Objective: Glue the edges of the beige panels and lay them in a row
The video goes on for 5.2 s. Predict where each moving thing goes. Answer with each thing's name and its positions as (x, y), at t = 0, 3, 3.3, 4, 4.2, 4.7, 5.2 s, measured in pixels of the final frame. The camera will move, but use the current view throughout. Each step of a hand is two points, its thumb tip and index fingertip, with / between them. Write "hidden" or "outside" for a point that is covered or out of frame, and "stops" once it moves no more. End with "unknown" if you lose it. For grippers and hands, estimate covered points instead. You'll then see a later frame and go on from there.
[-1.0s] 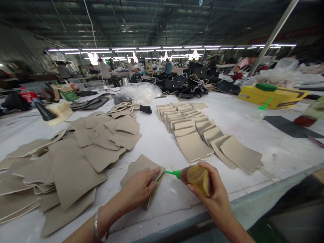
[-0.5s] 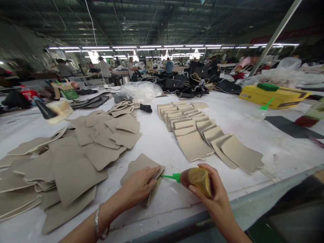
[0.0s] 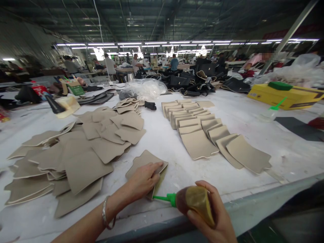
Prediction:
glue bottle with green nozzle: (193, 203) hidden (233, 165) (230, 164) (227, 170) (212, 176) (205, 176)
beige panel: (147, 170) (200, 145) stops
beige panel: hidden (134, 136) (136, 149) (135, 180) (136, 182) (135, 184) (129, 183)
left hand: (157, 174)/(163, 163) (139, 139)/(136, 135) (138, 155)/(144, 153) (129, 210)/(146, 191) (143, 196)/(146, 191) (148, 184)/(146, 174) (143, 182)/(147, 170)

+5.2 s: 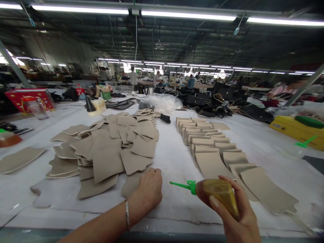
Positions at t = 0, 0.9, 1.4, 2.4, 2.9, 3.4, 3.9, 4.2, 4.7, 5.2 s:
glue bottle with green nozzle: (216, 194) (187, 184) (188, 181) (182, 206) (186, 199) (190, 191) (188, 195) (190, 185) stops
right hand: (213, 192)/(220, 179) (180, 184)/(188, 170) (183, 184)/(190, 170) (178, 207)/(184, 187) (182, 201)/(187, 183) (185, 198)/(190, 180) (184, 199)/(189, 179) (185, 188)/(191, 173) stops

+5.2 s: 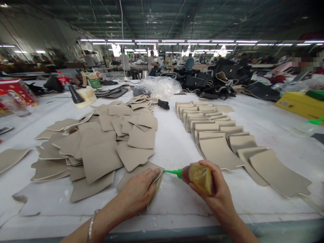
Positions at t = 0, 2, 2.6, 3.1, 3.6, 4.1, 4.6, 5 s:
glue bottle with green nozzle: (197, 178) hidden hidden (258, 206) (236, 195) (212, 179) stops
beige panel: (141, 180) (222, 157) stops
beige panel: (142, 138) (142, 138) (141, 140) (158, 172) (154, 168) stops
left hand: (153, 182)/(162, 173) (213, 157)/(208, 157) (149, 149)/(154, 150) (164, 196)/(166, 185) (162, 179)/(168, 175) (162, 180)/(173, 168) (163, 179)/(171, 173) (164, 180)/(171, 173)

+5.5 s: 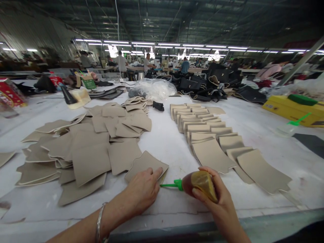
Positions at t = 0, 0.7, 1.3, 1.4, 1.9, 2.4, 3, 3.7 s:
glue bottle with green nozzle: (199, 186) (195, 200) (196, 193) (199, 185) (202, 183) (204, 181) (198, 198) (200, 204)
right hand: (194, 188)/(200, 172) (191, 200)/(197, 180) (192, 194)/(198, 176) (194, 187)/(201, 172) (196, 182)/(205, 168) (198, 180)/(208, 168) (195, 198)/(200, 181) (198, 203)/(202, 185)

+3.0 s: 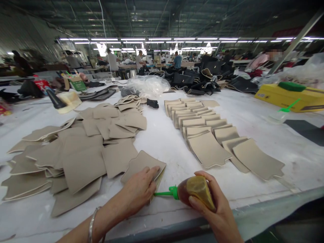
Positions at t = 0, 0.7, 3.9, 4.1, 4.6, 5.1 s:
glue bottle with green nozzle: (195, 193) (197, 199) hidden (243, 197) (234, 194) (219, 194)
beige panel: (144, 169) (144, 170) (212, 159) stops
beige panel: (119, 157) (119, 157) (140, 181) (152, 192) (147, 184) (137, 175)
left hand: (152, 181)/(160, 170) (152, 181)/(159, 169) (135, 196)/(151, 185) (143, 206)/(158, 203) (160, 192)/(158, 169) (148, 189)/(151, 176)

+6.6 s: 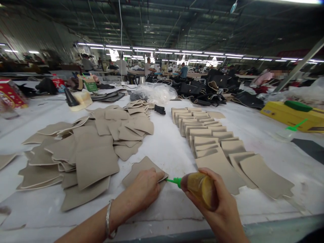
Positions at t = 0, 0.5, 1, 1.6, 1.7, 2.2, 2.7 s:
glue bottle with green nozzle: (199, 188) (201, 184) (195, 201) (191, 212) (195, 206) (200, 199) (204, 188)
left hand: (155, 184)/(163, 184) (155, 185)/(164, 185) (155, 184)/(166, 179) (156, 184)/(166, 174) (156, 183)/(165, 173) (157, 185)/(166, 177) (156, 184)/(169, 174)
right hand: (190, 188)/(199, 171) (193, 185)/(202, 170) (191, 196)/(197, 180) (189, 208)/(195, 189) (190, 206)/(197, 189) (195, 200)/(205, 184) (198, 188)/(209, 174)

